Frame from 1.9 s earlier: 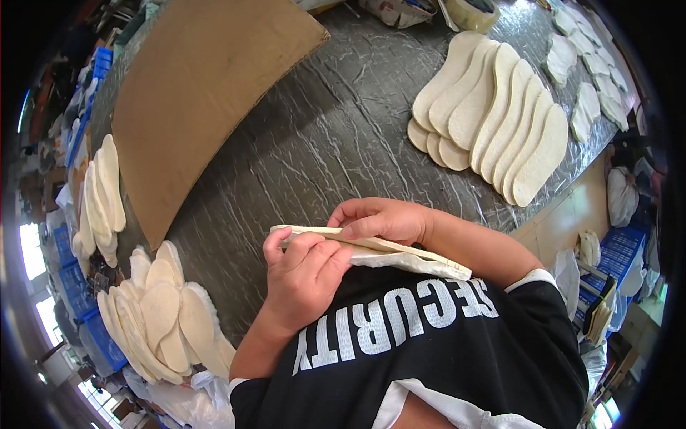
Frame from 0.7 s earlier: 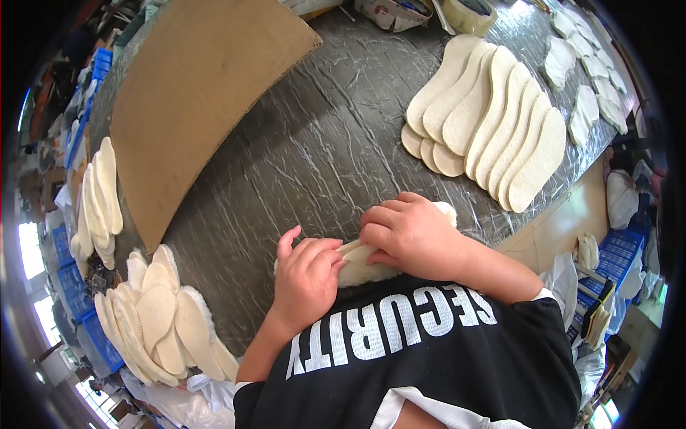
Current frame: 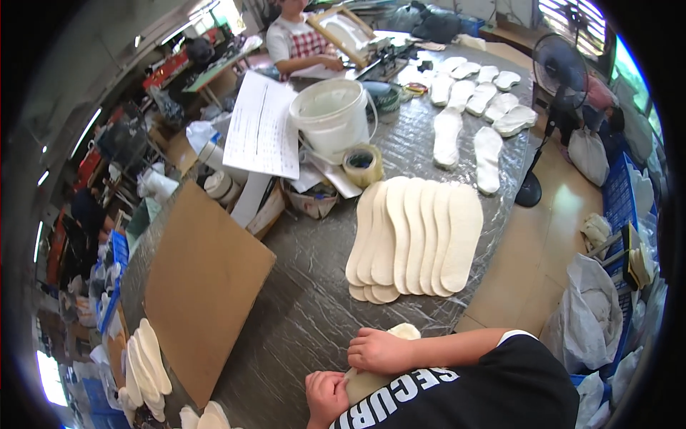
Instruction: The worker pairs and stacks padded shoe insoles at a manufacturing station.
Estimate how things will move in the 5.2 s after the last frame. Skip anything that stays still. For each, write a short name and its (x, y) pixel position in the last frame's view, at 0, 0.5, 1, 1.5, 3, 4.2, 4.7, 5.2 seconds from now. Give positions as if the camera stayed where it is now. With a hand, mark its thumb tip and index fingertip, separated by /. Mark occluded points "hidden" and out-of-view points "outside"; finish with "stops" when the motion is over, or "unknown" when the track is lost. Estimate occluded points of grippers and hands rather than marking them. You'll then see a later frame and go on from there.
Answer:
cream fleece-lined insole: (370, 379) (361, 364) (356, 350) (360, 347) (356, 375) (363, 387) (365, 391) (360, 393)
left hand: (343, 381)/(340, 383) (337, 370)/(335, 371) (323, 360)/(322, 360) (329, 359)/(327, 358) (338, 389)/(335, 389) (356, 395)/(340, 386) (360, 398)/(347, 386) (350, 402)/(331, 384)
right hand: (359, 370)/(360, 364) (371, 365)/(354, 347) (384, 325)/(381, 299) (385, 321)/(385, 298) (377, 362)/(356, 334) (366, 382)/(363, 374) (369, 385)/(366, 377) (369, 388)/(363, 380)

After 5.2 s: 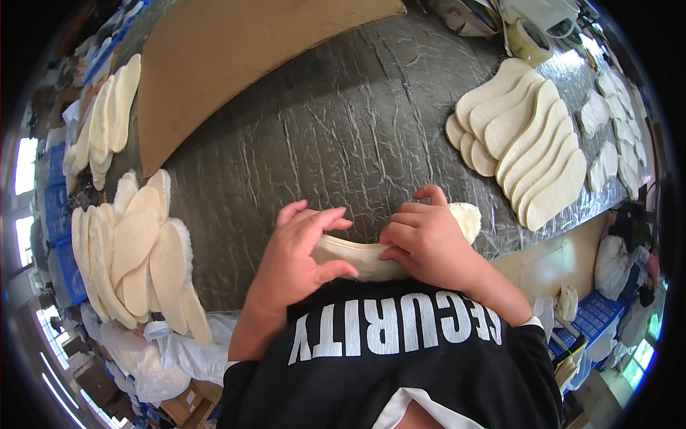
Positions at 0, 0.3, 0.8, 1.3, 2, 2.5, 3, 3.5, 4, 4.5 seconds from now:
cream fleece-lined insole: (372, 258) (373, 260) (388, 192) (411, 230) (407, 249) (410, 258) (409, 259) (406, 259) (405, 256) (391, 257)
left hand: (352, 262)/(346, 223) (345, 268)/(339, 237) (319, 239)/(305, 168) (359, 228)/(348, 199) (370, 251)/(373, 242) (370, 264)/(373, 256) (370, 268)/(370, 262) (375, 273)/(371, 264) (378, 263)/(374, 259) (376, 270)/(366, 240)
right hand: (383, 258)/(388, 244) (386, 256)/(390, 245) (384, 172)/(383, 178) (375, 221)/(369, 239) (378, 232)/(381, 242) (386, 244)/(391, 243) (390, 254)/(391, 250) (389, 248)/(391, 245) (411, 271)/(403, 246) (406, 258)/(410, 244)

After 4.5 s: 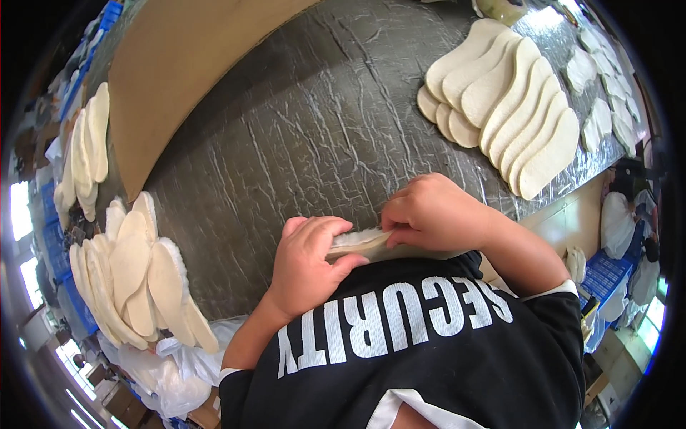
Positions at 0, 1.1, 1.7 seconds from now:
cream fleece-lined insole: (377, 246) (365, 246) (383, 218)
left hand: (363, 260)/(348, 231) (338, 250)/(331, 241) (351, 264)/(328, 194)
right hand: (394, 245)/(395, 230) (377, 237)/(383, 225) (354, 271)/(338, 192)

